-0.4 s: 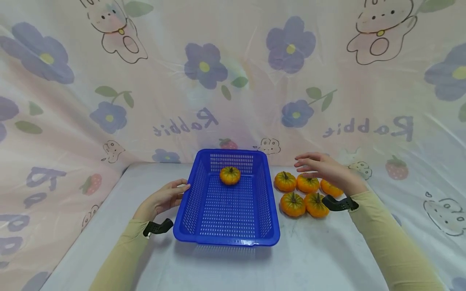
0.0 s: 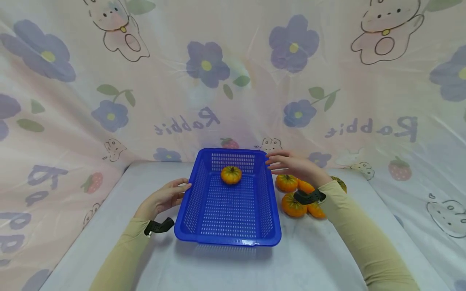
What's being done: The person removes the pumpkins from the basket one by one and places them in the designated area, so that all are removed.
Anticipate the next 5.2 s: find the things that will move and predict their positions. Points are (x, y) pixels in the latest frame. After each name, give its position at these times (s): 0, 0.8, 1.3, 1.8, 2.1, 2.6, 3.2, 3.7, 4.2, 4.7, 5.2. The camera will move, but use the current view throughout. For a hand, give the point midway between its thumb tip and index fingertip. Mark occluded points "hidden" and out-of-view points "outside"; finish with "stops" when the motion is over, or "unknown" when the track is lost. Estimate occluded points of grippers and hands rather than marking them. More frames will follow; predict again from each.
small orange pumpkin: (231, 175) (231, 175) (231, 175) (229, 175) (228, 175) (226, 176) (225, 176) (224, 178) (222, 181) (222, 175) (227, 168)
right hand: (271, 158) (245, 159) (240, 163) (237, 167) (236, 168) (234, 169) (232, 173) (230, 175) (228, 178) (229, 171) (233, 162)

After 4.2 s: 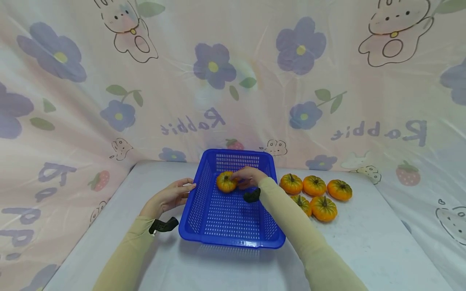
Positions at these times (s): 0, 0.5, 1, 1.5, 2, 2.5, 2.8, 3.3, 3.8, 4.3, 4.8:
small orange pumpkin: (226, 182) (226, 176) (231, 169) (241, 161) (259, 170) (285, 181) (304, 181) (334, 192) (350, 201) (354, 208) (352, 211)
right hand: (233, 179) (233, 172) (238, 163) (249, 156) (265, 165) (293, 175) (314, 176) (346, 188) (364, 199) (369, 205) (367, 209)

